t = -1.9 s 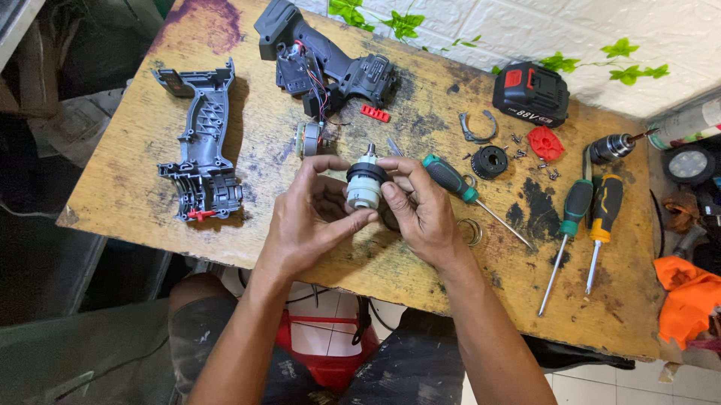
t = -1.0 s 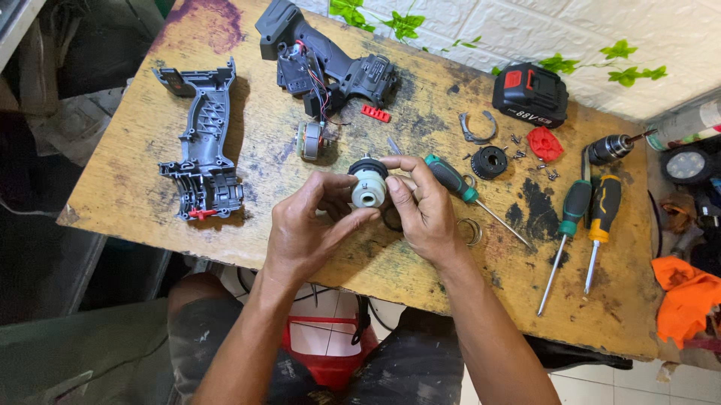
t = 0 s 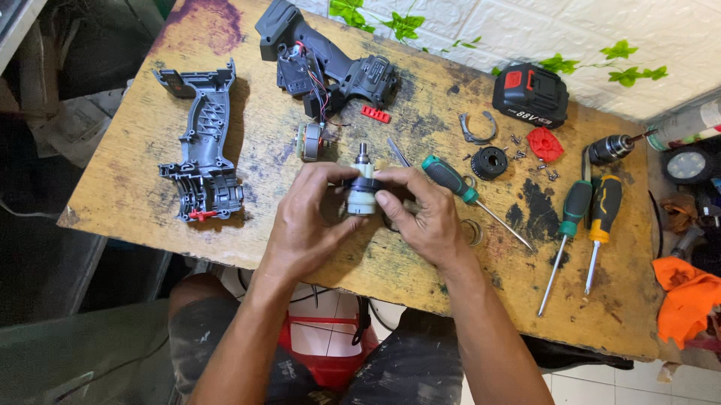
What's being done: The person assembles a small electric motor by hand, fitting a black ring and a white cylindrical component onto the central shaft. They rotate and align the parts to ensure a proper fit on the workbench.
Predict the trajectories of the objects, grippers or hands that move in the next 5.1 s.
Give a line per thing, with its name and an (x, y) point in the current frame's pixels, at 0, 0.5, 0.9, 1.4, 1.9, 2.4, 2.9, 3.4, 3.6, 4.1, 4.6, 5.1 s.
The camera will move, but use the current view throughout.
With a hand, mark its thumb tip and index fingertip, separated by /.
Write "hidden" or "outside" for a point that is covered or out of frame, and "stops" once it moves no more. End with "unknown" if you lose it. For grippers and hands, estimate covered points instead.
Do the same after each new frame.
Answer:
white and black cylindrical gearbox with metal shaft: (362, 188) (364, 196) (365, 199) (371, 217) (366, 228) stops
left hand: (361, 215)/(355, 169) (362, 229)/(357, 193) (361, 232)/(358, 197) (367, 251)/(363, 228) (371, 255)/(360, 200) (365, 253)/(360, 195) (383, 255)/(359, 203) (371, 256)/(368, 194) (370, 254)/(373, 192) (382, 260)/(365, 198) (378, 252)/(362, 200) (378, 254)/(366, 206)
right hand: (380, 192)/(376, 173) (377, 203)/(371, 190) (379, 204)/(374, 195) (387, 235)/(381, 230) (381, 249)/(378, 243) (374, 258)/(385, 208) (358, 251)/(385, 204) (382, 254)/(384, 218) (381, 253)/(388, 224) (378, 256)/(385, 217) (411, 238)/(421, 216) (400, 245)/(399, 208)

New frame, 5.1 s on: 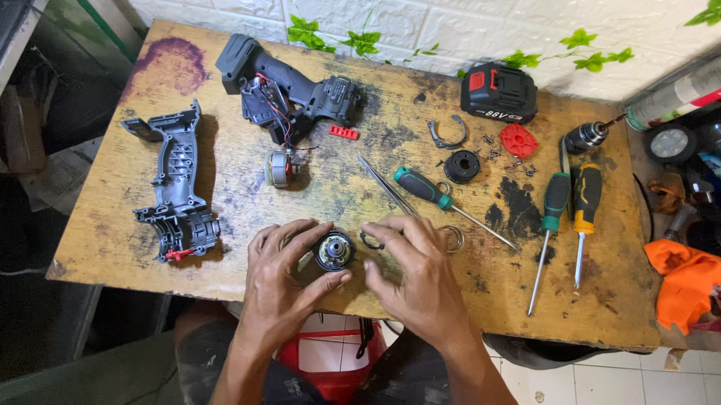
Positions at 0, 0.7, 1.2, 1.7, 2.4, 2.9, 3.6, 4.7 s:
thin dark notched ring: (373, 236) hidden hidden hidden (370, 237) (367, 236) (339, 251) (326, 260)
right hand: (369, 263)/(363, 227) (323, 274)/(335, 229) (323, 274)/(334, 234) (326, 283)/(340, 225) (369, 246)/(372, 221) (379, 235)/(372, 226) (352, 244)/(344, 231) (343, 249)/(323, 239)

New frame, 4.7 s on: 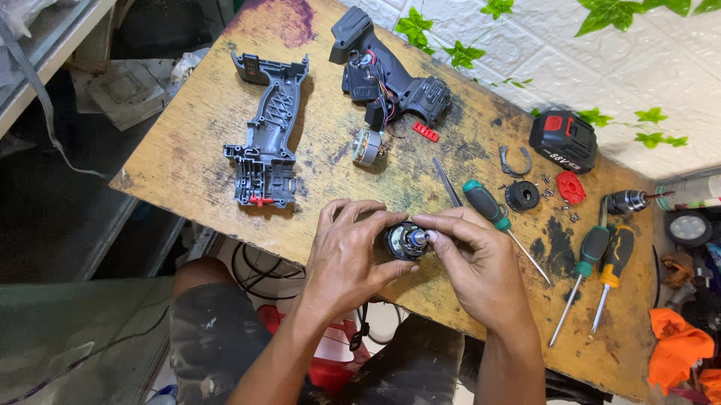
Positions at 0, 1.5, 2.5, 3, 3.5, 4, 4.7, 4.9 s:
right hand: (431, 234)/(414, 219) (411, 254)/(415, 222) (422, 259)/(428, 223) (418, 256)/(421, 220) (415, 258)/(408, 216) (430, 253)/(420, 218) (422, 239)/(421, 234) (419, 239)/(420, 234)

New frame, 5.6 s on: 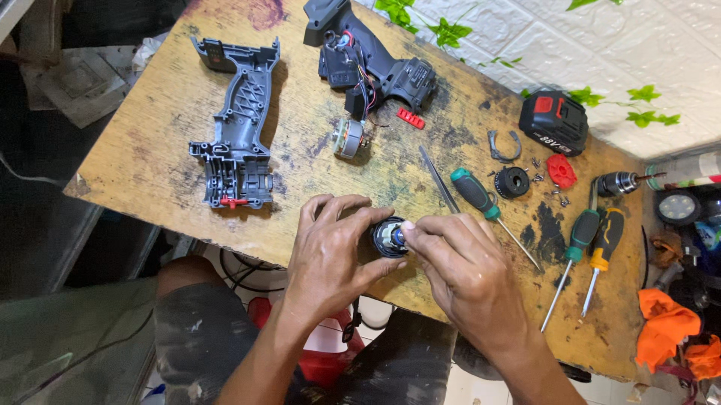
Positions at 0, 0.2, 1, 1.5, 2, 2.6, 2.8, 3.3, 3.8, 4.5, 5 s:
left hand: (402, 264)/(389, 215) (403, 265)/(388, 214) (409, 250)/(388, 214) (411, 246)/(391, 222) (409, 244)/(386, 220) (413, 252)/(392, 214) (413, 255)/(394, 211) (415, 257)/(397, 212) (409, 257)/(391, 212) stops
right hand: (413, 248)/(406, 231) (410, 246)/(407, 233) (420, 247)/(416, 226) (419, 261)/(417, 249) (415, 245)/(415, 232) (421, 238)/(414, 224) (421, 237)/(420, 223) (423, 241)/(422, 222) (418, 236)/(416, 225) (412, 251)/(399, 243) (415, 244)/(409, 230)

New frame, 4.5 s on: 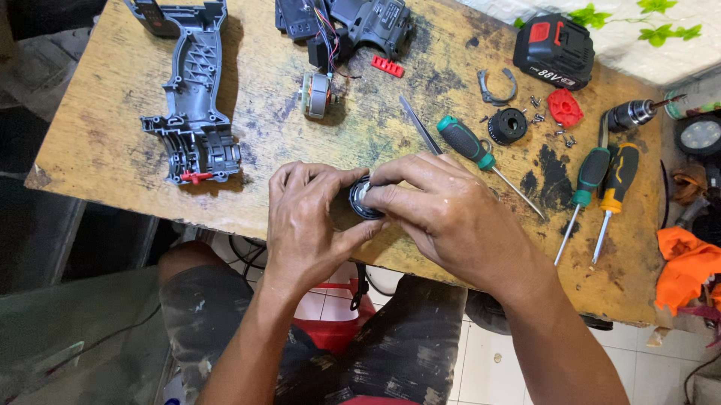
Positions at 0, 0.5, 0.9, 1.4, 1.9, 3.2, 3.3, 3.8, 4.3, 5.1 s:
right hand: (383, 210)/(367, 202) (381, 200)/(374, 186) (376, 202)/(381, 191) (383, 205)/(378, 192) (391, 213)/(379, 192) (379, 206)/(382, 197) (378, 205)/(384, 197) (374, 204)/(386, 197) (373, 197)/(388, 189) (378, 183)/(394, 182)

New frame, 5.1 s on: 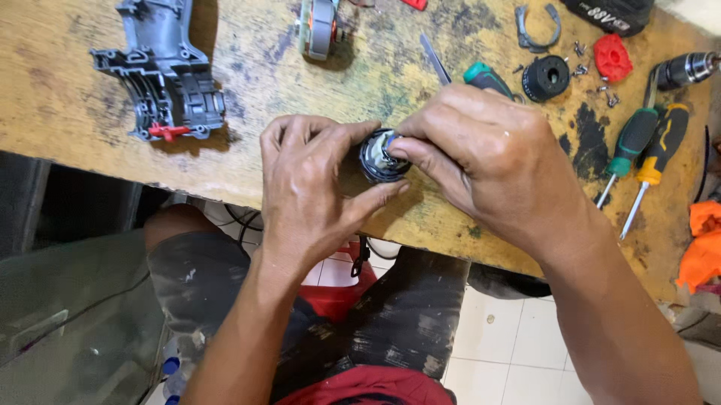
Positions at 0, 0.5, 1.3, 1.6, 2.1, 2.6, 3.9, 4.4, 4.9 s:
left hand: (409, 186)/(374, 127) (408, 181)/(376, 134) (406, 187)/(377, 133) (404, 185)/(377, 130) (407, 190)/(381, 133) (386, 179)/(382, 149) (402, 178)/(382, 129) (395, 179)/(376, 122) (397, 178)/(377, 125)
right hand: (393, 144)/(413, 142) (397, 156)/(405, 142) (398, 164)/(411, 156) (398, 162)/(410, 155) (398, 171)/(407, 157) (394, 169)/(405, 155) (389, 158)/(412, 157) (387, 159)/(404, 152) (390, 160)/(396, 143)

